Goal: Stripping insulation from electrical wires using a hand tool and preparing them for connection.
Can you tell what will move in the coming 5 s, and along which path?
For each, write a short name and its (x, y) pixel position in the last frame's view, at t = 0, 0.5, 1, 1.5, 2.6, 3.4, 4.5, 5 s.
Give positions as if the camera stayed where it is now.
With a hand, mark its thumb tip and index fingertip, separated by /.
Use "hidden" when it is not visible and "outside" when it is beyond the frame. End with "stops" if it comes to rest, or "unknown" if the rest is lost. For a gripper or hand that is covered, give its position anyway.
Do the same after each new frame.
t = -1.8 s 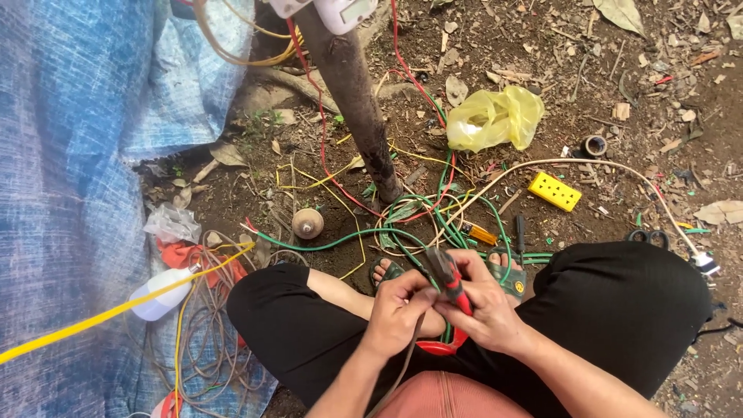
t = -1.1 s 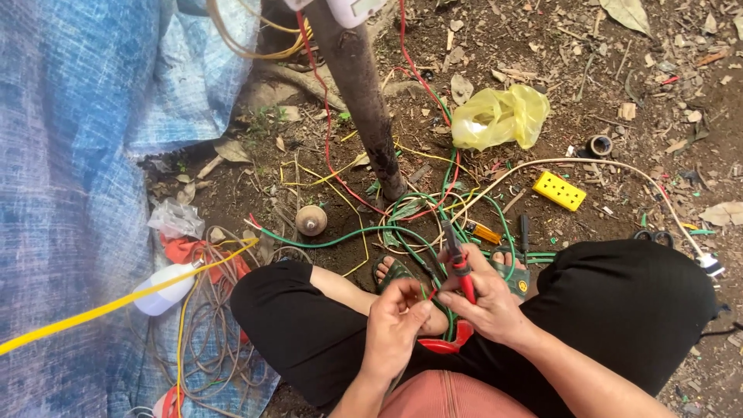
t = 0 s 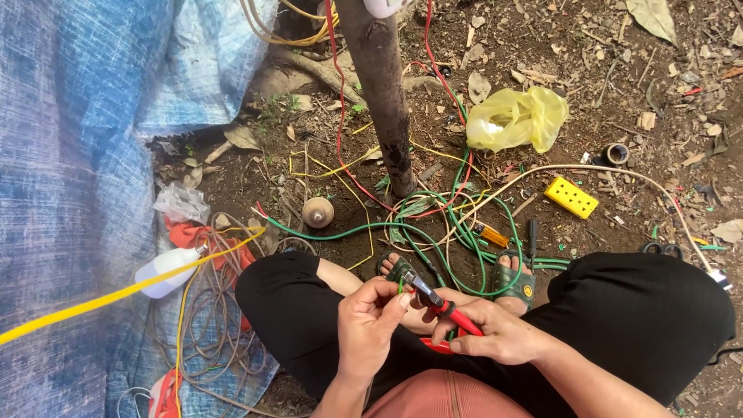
red-handled pliers: (442, 307) (440, 308) (438, 302) (432, 299) (474, 279) (491, 256) (445, 293) (443, 294)
grey cable with red and green inner wires: (397, 297) (400, 296) (396, 292) (397, 287) (419, 299) (437, 304) (409, 311) (408, 310)
left hand: (408, 302)/(407, 297) (410, 298)/(408, 301) (407, 294)/(405, 292) (405, 288)/(404, 285) (431, 304)/(432, 292) (448, 312)/(449, 306) (408, 295)/(419, 287) (408, 294)/(413, 291)
right hand: (456, 348)/(441, 349) (456, 349)/(444, 349) (458, 333)/(437, 325) (451, 339)/(438, 342) (438, 321)/(437, 280) (463, 299)/(461, 304) (455, 297)/(455, 285) (456, 304)/(449, 284)

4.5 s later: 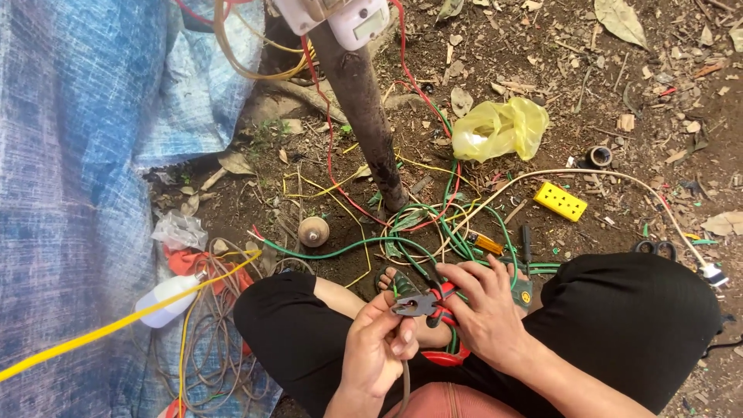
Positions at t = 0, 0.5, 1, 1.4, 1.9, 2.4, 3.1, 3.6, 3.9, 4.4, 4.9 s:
red-handled pliers: (434, 304) (433, 305) (432, 302) (435, 298) (470, 275) (475, 277) (449, 275) (436, 303) (433, 304) (433, 307) (428, 301)
grey cable with red and green inner wires: (399, 325) (398, 324) (394, 318) (396, 310) (416, 307) (429, 305) (403, 310) (397, 309) stops
left hand: (397, 309)/(408, 301) (397, 308)/(402, 305) (393, 302)/(396, 300) (395, 296)/(397, 295) (424, 310)/(434, 303) (433, 305)/(435, 304) (403, 309)/(404, 304) (394, 302)/(399, 297) (398, 301)/(402, 298) (406, 307)/(413, 305) (404, 307)/(399, 293)
right hand: (445, 308)/(444, 296) (447, 315)/(439, 295) (449, 313)/(441, 295) (443, 312)/(443, 305) (449, 312)/(443, 288) (455, 315)/(454, 307) (453, 313)/(436, 285) (447, 336)/(420, 311) (443, 338)/(419, 318) (441, 341)/(420, 321) (438, 334)/(426, 323)

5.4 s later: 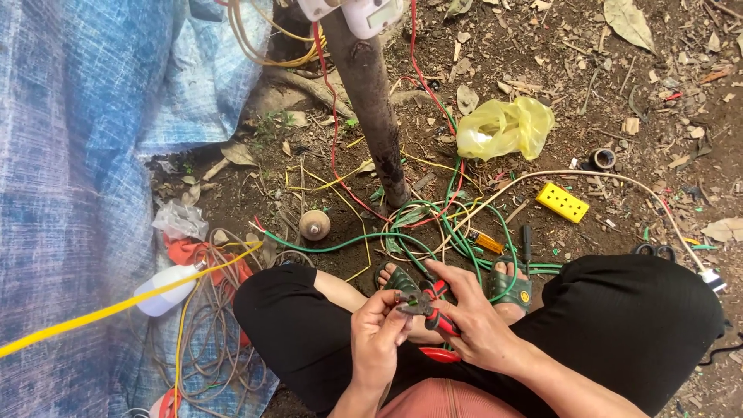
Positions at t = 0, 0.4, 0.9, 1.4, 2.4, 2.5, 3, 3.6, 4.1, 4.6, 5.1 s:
left hand: (405, 308)/(410, 302) (408, 322)/(414, 319) (414, 329)/(417, 316) (424, 316)/(416, 319) (424, 312)/(410, 315) (412, 312)/(412, 310) (404, 306)/(406, 304) (431, 320)/(406, 310) (431, 321)/(401, 331) (437, 324)/(411, 325) (429, 318)/(402, 330)
right hand: (441, 327)/(422, 307) (442, 321)/(435, 305) (448, 326)/(440, 317) (441, 324)/(428, 308) (458, 349)/(441, 343) (457, 350)/(421, 330) (467, 352)/(419, 319) (458, 351)/(431, 338) (465, 354)/(440, 343) (459, 358)/(434, 346) (461, 354)/(443, 348)

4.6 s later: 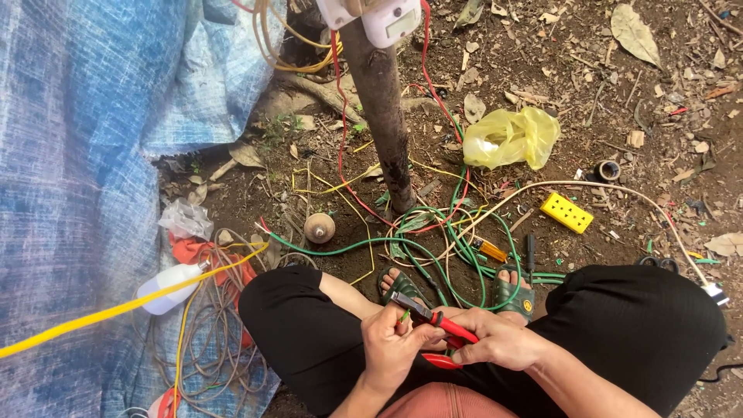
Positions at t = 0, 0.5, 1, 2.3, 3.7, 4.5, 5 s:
grey cable with red and green inner wires: (402, 323) (402, 320) (396, 304) (401, 305) (401, 306) stops
left hand: (439, 329)/(414, 329) (432, 323)/(404, 334) (401, 306)/(410, 300) (412, 305)/(408, 303) (411, 308)/(411, 309) (409, 310)/(407, 305) (423, 318)/(407, 317)
right hand: (461, 362)/(436, 351) (463, 358)/(445, 352) (469, 354)/(436, 339) (462, 342)/(436, 334) (470, 346)/(441, 343) (464, 358)/(438, 343) (464, 355)/(442, 348)

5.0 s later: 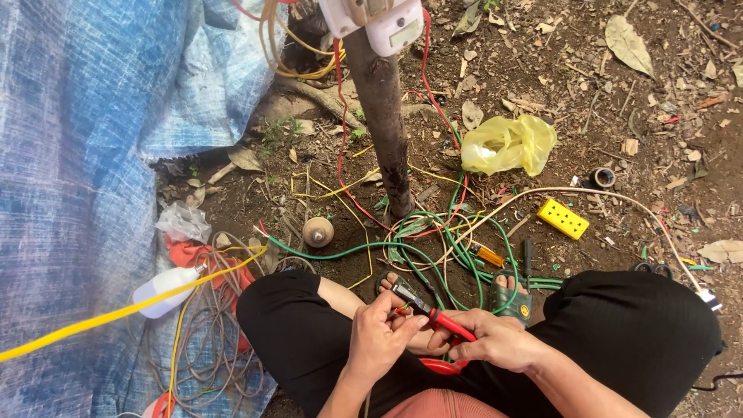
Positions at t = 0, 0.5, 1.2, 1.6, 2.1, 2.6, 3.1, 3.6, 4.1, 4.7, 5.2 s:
red-handled pliers: (432, 313) (431, 320) (455, 283) (437, 305) (429, 312) (442, 337) (441, 337) (439, 340) (443, 340) (443, 345) (436, 347)
grey cable with red and green inner wires: (396, 313) (394, 320) (381, 310) (381, 302) (384, 312) (404, 346) (403, 344) (407, 347) (409, 349) (409, 360) (404, 362)
left hand: (421, 321)/(405, 320) (417, 320)/(403, 328) (404, 303)/(382, 321) (386, 305)/(387, 302) (385, 312)/(389, 307) (412, 344)/(419, 339) (415, 349)/(415, 338) (414, 347)/(419, 351) (419, 348)/(423, 354) (424, 363)/(420, 365) (444, 369)/(414, 368)
right hand: (462, 358)/(439, 351) (458, 365)/(437, 358) (460, 334)/(439, 314) (459, 342)/(430, 322) (451, 334)/(430, 308) (442, 338)/(434, 316) (446, 340)/(441, 327) (446, 335)/(442, 321) (447, 338)/(454, 328) (444, 343)/(451, 334) (436, 355)/(434, 341)

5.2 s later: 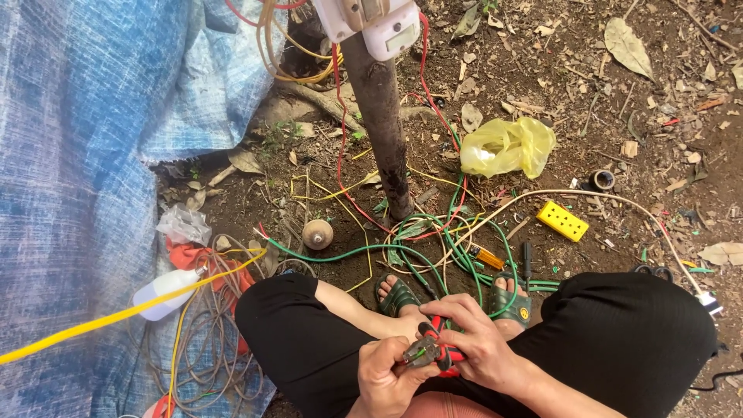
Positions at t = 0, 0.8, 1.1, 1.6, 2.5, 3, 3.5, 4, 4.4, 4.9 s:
red-handled pliers: (434, 347) (429, 313) (431, 319) (431, 316) (429, 322) (430, 307) (428, 315) stops
grey cable with red and green inner wires: (402, 362) (397, 322) (396, 321) (400, 317) (391, 324) (391, 303) (396, 309) stops
left hand: (441, 369)/(411, 368) (431, 320)/(410, 328) (421, 323)/(407, 325) (418, 320)/(407, 320) (420, 320)/(403, 334) (398, 307)/(408, 302) (400, 312)/(400, 312) (400, 310)/(400, 311) (397, 314)/(398, 318) (402, 312)/(400, 310)
right hand: (434, 355)/(431, 341) (445, 342)/(430, 328) (462, 356)/(454, 354) (469, 359)/(430, 314) (461, 359)/(424, 349) (464, 351)/(424, 326) (465, 359)/(425, 336) (455, 354)/(426, 338) (462, 359)/(427, 333) (463, 356)/(423, 333)

